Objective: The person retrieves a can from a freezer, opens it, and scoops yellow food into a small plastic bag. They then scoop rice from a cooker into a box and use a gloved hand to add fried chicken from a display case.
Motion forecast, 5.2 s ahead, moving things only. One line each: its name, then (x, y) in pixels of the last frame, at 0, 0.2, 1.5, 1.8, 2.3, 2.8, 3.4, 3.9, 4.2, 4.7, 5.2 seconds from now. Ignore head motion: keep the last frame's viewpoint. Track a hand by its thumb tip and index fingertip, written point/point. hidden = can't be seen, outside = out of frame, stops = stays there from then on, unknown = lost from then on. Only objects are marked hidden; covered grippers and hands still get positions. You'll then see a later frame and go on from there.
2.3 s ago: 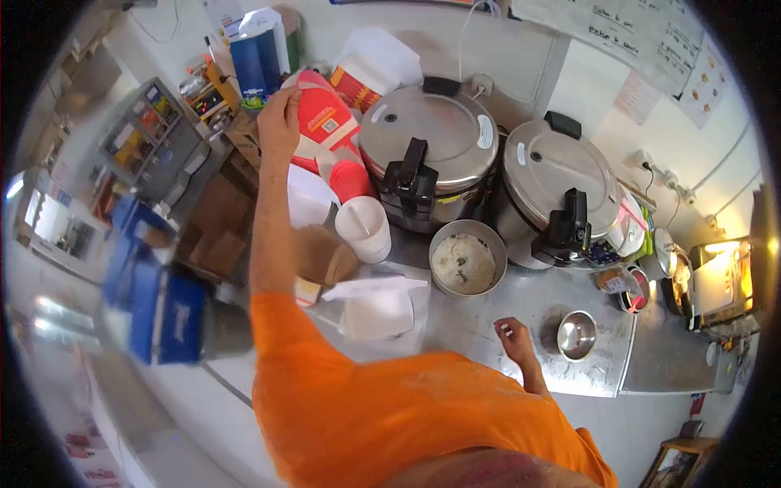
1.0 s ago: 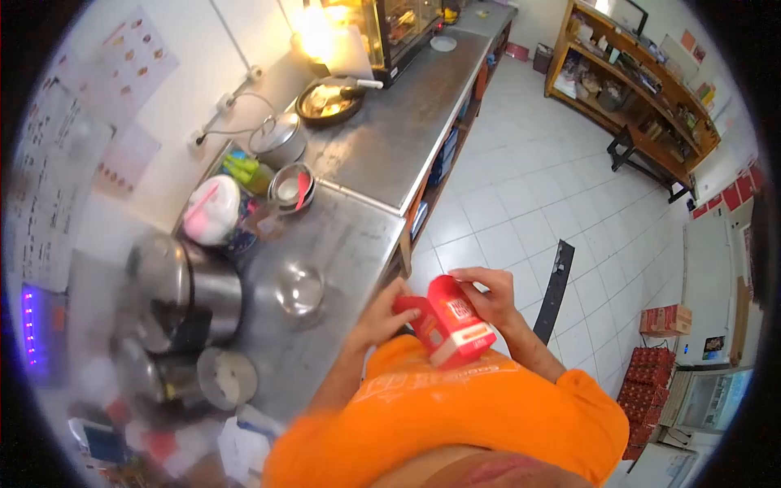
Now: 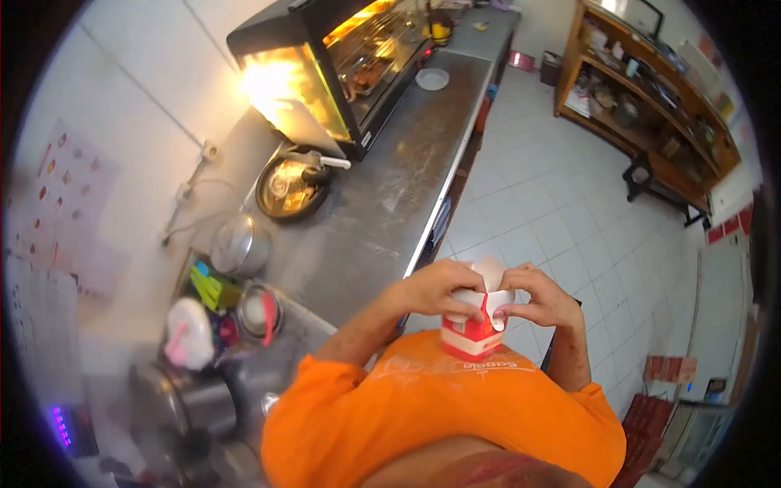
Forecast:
red paper takeout box: (473, 317) (486, 273) (525, 181) (536, 191) (540, 191) (549, 196) (505, 218) (492, 216) (426, 260) (319, 373) (299, 384)
left hand: (477, 317)/(480, 298) (500, 252)/(490, 255) (536, 206)/(522, 207) (549, 219)/(536, 220) (551, 225)/(539, 223) (562, 207)/(556, 194) (494, 188)/(495, 196) (451, 178)/(446, 173) (460, 301)/(452, 289) (369, 441)/(336, 441) (294, 437)/(272, 432)
right hand: (499, 314)/(497, 296) (500, 272)/(507, 258) (515, 149)/(502, 143) (511, 152)/(507, 156) (531, 151)/(519, 145) (537, 174)/(535, 176) (537, 196)/(517, 182) (528, 201)/(523, 198) (472, 260)/(465, 247) (345, 375)/(342, 368) (213, 355)/(201, 347)

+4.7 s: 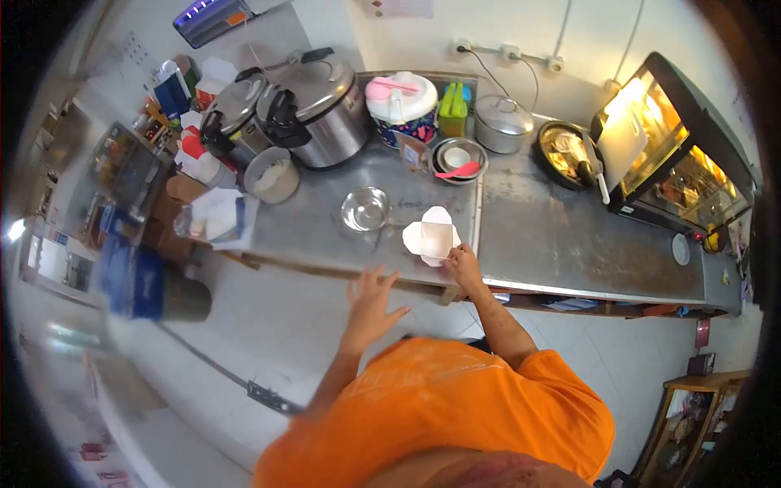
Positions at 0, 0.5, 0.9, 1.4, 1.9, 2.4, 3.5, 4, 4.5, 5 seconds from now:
red paper takeout box: (433, 237) (414, 220) (414, 220) (414, 220) (414, 220) (414, 220) (414, 220) (414, 220) (416, 218) (423, 220)
pink rice scoop: (386, 89) (386, 89) (380, 81) (464, 86) (413, 78) (410, 103) (389, 108) (410, 88) (420, 206) (427, 216)
white rice cooker lid: (402, 96) (402, 96) (402, 96) (407, 68) (396, 41) (399, 49) stops
left hand: (407, 309)/(396, 275) (372, 230)/(366, 206) (389, 116)/(383, 105) (398, 45)/(393, 43) (380, 15)/(376, 16) (362, 116)/(386, 127) (359, 115)/(376, 123) (377, 205)/(370, 219) (394, 230)/(392, 242) (400, 231)/(400, 243)
right hand: (446, 262)/(452, 258) (422, 126)/(425, 112) (406, 86)/(405, 77) (472, 101)/(472, 106) (429, 80)/(431, 78) (426, 103)/(433, 102) (405, 110)/(411, 110) (426, 104)/(426, 110) (439, 232)/(442, 212) (444, 245)/(446, 222)

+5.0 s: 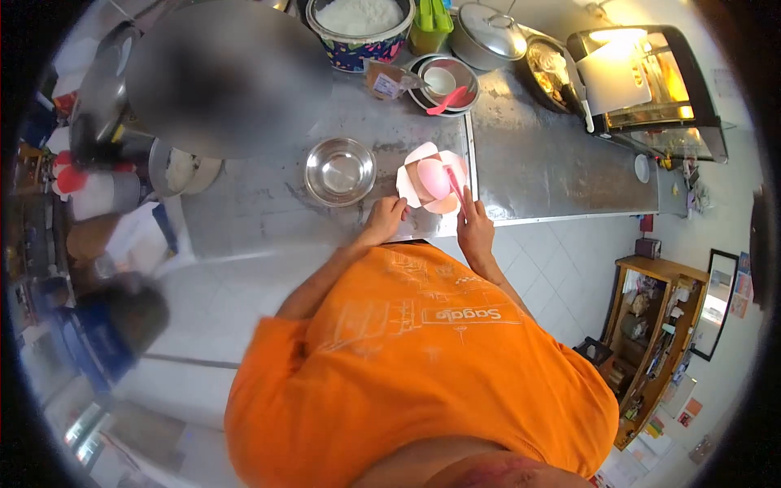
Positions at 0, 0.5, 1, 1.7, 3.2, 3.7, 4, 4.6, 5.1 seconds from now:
red paper takeout box: (430, 181) (426, 179) (423, 174) (412, 161) (348, 80) (312, 129) (264, 216) (250, 225) (268, 216)
pink rice scoop: (438, 178) (429, 176) (424, 166) (402, 5) (386, 47) outside outside (333, 8) (341, 9)
white rice cooker lid: outside outside outside outside outside outside outside (354, 21) (361, 16)
small steel bowl: (339, 171) (339, 171) (339, 171) (339, 171) (339, 171) (339, 171) (339, 171) (339, 171) (356, 168)
left hand: (404, 200)/(404, 212) (419, 211)/(404, 180) (419, 195)/(401, 167) (412, 171)/(393, 151) (371, 108)/(317, 88) (338, 145)/(305, 128) (302, 219)/(270, 211) (286, 231)/(261, 223) (293, 233)/(268, 211)
right hand: (463, 211)/(466, 186) (459, 192)/(458, 188) (456, 184)/(450, 169) (438, 20)/(437, 15) (441, 54)/(431, 28) outside outside (364, 11)/outside (390, 172)/(393, 171)

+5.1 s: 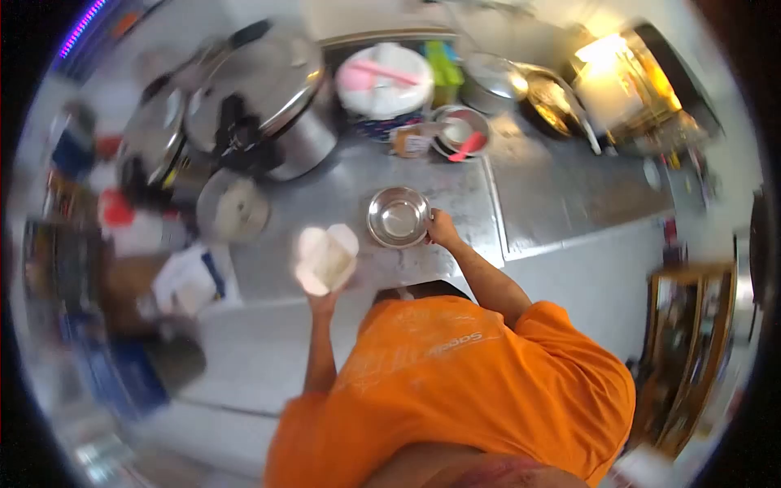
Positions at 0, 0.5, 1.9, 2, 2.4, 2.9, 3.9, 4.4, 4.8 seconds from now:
red paper takeout box: (326, 259) (458, 254) (618, 175) stops
small steel bowl: (398, 217) (561, 226) (627, 180) stops
sliding glass door: hidden hidden (683, 140) (683, 140) (683, 140) (683, 140) (683, 140) (679, 140) (630, 114)
left hand: (347, 276)/(323, 257) (459, 266)/(453, 242) (586, 148)/(580, 135) (569, 113)/(564, 106) (601, 120)/(601, 117) (630, 193)/(630, 186) (671, 212)/(668, 207) (639, 205)/(635, 200) (639, 194)/(633, 190)
right hand: (428, 218)/(430, 217) (559, 246)/(555, 245) (603, 291)/(598, 293) (605, 290)/(601, 291) (638, 205)/(634, 200) (639, 173)/(626, 168) (686, 167)/(686, 166) (692, 150)/(691, 146) (679, 132)/(678, 131)

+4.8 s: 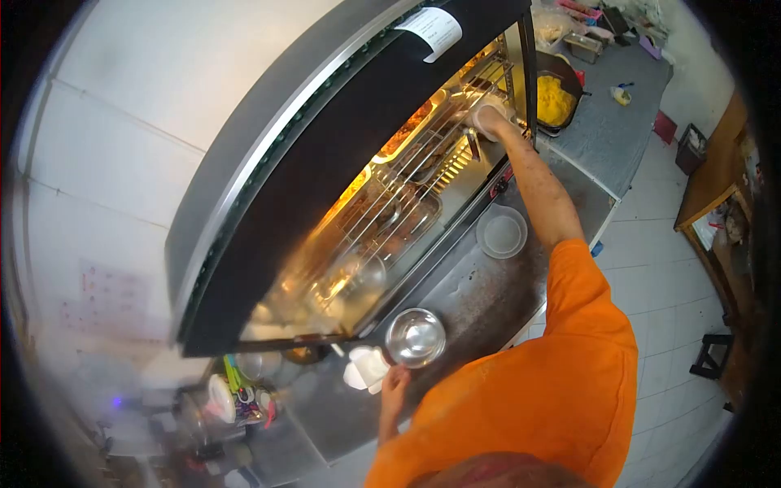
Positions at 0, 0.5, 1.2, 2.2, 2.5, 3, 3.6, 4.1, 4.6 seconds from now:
fried chicken piece: hidden (454, 115) (446, 279) (443, 260) (490, 126) hidden hidden hidden hidden
metal tray of fried chicken: (433, 149) (433, 149) (433, 149) (433, 149) (433, 149) (433, 149) (433, 149) (433, 149) (444, 137)
left hand: (408, 374)/(405, 367) (411, 385)/(409, 378) (414, 399)/(412, 390) (396, 405)/(396, 396) (443, 382)/(441, 375) (480, 361)/(476, 356) (492, 360)/(489, 354) (488, 370)/(483, 360) (479, 373)/(474, 365)
right hand: (462, 120)/(466, 111) (448, 120)/(456, 103) (463, 270)/(434, 263) (454, 259)/(461, 246) (500, 125)/(509, 112) (468, 87)/(471, 84) (473, 166)/(457, 157) (440, 154)/(450, 136) (465, 125)/(466, 129)

